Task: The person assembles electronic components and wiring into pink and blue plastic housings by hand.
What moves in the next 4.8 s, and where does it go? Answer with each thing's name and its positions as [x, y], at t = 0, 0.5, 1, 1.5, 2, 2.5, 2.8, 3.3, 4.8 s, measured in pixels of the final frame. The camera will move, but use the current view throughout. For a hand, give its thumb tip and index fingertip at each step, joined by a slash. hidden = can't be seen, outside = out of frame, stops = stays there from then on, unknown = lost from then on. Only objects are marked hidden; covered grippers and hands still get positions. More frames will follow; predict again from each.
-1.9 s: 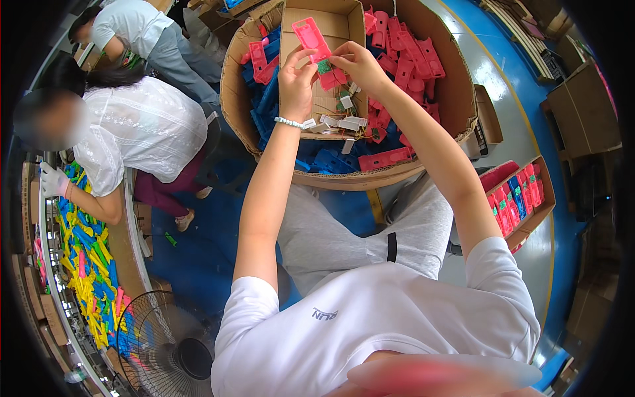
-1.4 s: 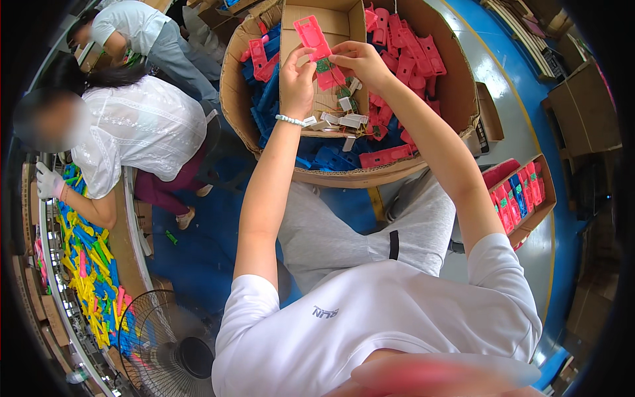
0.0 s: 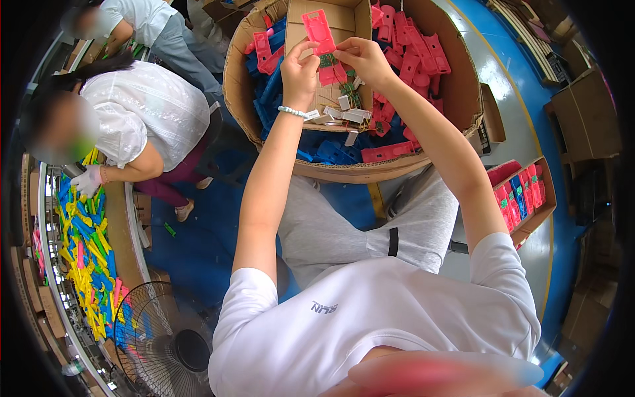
pink plastic housing: [323, 47] [329, 43] [335, 46] [338, 44] [340, 46] [315, 51] [296, 47] [289, 50] [337, 68]
green circuit board with wires: [326, 61] [331, 59] [335, 62] [337, 57] [338, 59] [320, 66] [307, 58] [300, 58] [335, 83]
left hand: [319, 56]/[318, 44] [323, 55]/[326, 42] [326, 57]/[329, 45] [335, 60]/[333, 44] [338, 64]/[336, 46] [303, 40]/[319, 35] [284, 38]/[293, 30] [275, 40]/[281, 35] [333, 52]/[344, 53]
right hand: [335, 54]/[333, 50] [335, 53]/[334, 41] [336, 56]/[338, 45] [337, 48]/[336, 44] [338, 51]/[338, 44] [331, 53]/[324, 53] [344, 72]/[339, 67] [336, 95]/[322, 86] [355, 33]/[354, 26]

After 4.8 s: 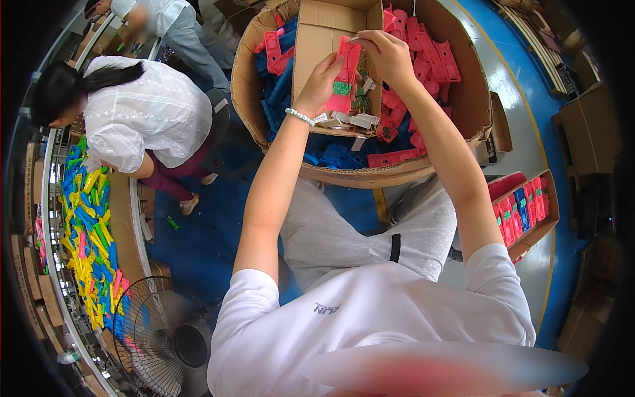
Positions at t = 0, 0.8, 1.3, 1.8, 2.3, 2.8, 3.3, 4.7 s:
pink plastic housing: [344, 73] [344, 73] [346, 73] [346, 61] [334, 66] [337, 70] [326, 64] [343, 68]
green circuit board with wires: [341, 88] [342, 88] [345, 89] [348, 78] [338, 86] [339, 88] [330, 76] [337, 87]
left hand: [340, 57]/[352, 58] [331, 52]/[354, 57] [332, 51]/[357, 61] [327, 52]/[330, 50] [326, 52]/[329, 42] [325, 48]/[332, 45] [313, 49]/[333, 49] [359, 50]/[382, 62]
right hand: [363, 38]/[362, 31] [359, 47]/[352, 31] [348, 46]/[343, 42] [344, 53]/[339, 41] [336, 67]/[332, 50] [336, 63]/[335, 52] [340, 57]/[340, 44] [430, 81]/[413, 51]

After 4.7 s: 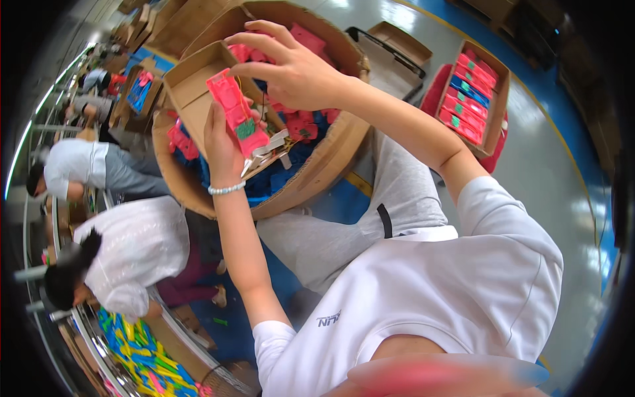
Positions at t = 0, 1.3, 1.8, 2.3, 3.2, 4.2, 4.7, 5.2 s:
pink plastic housing: [238, 112] [479, 66] [479, 66] [479, 66] hidden hidden hidden hidden
green circuit board with wires: [245, 129] [475, 60] [475, 60] hidden hidden hidden hidden hidden
pink plastic housing: hidden hidden [294, 69] [305, 61] [205, 131] [198, 119] [188, 131] [187, 132]
green circuit board with wires: hidden hidden hidden hidden [256, 106] [236, 129] [223, 129] [211, 117]
left hand: [213, 103]/[238, 94] [298, 149]/[294, 138] [309, 77]/[290, 79] [308, 72]/[300, 70] [176, 127]/[181, 123] [221, 116]/[208, 112] [207, 120]/[197, 124] [208, 121]/[195, 122]
right hand: [272, 77]/[233, 74] [493, 77]/[489, 74] [496, 75]/[493, 62] [469, 35]/[465, 22] [245, 106]/[239, 99] [226, 108]/[220, 102] [219, 102]/[215, 98] [216, 110]/[212, 110]

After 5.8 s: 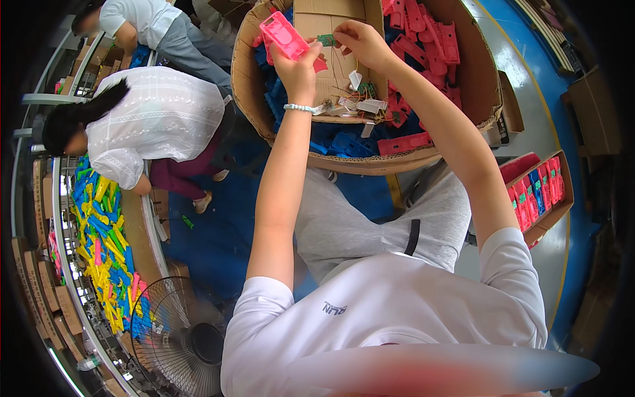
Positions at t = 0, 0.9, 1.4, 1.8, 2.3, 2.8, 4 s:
pink plastic housing: [292, 42] [311, 44] [318, 37] [322, 38] [310, 36] [303, 44] [338, 65]
green circuit board with wires: [324, 41] [315, 60] [324, 50] [327, 50] [313, 48] [312, 53] [336, 78]
left hand: [313, 41]/[295, 36] [297, 41]/[303, 33] [316, 48]/[309, 31] [315, 48]/[310, 31] [302, 37]/[302, 20] [302, 39]/[301, 27] [335, 51]/[345, 56]
right hand: [333, 36]/[330, 36] [322, 52]/[322, 50] [331, 42]/[330, 39] [334, 38]/[334, 30] [338, 51]/[335, 54] [350, 34]/[346, 26] [353, 35]/[345, 32]

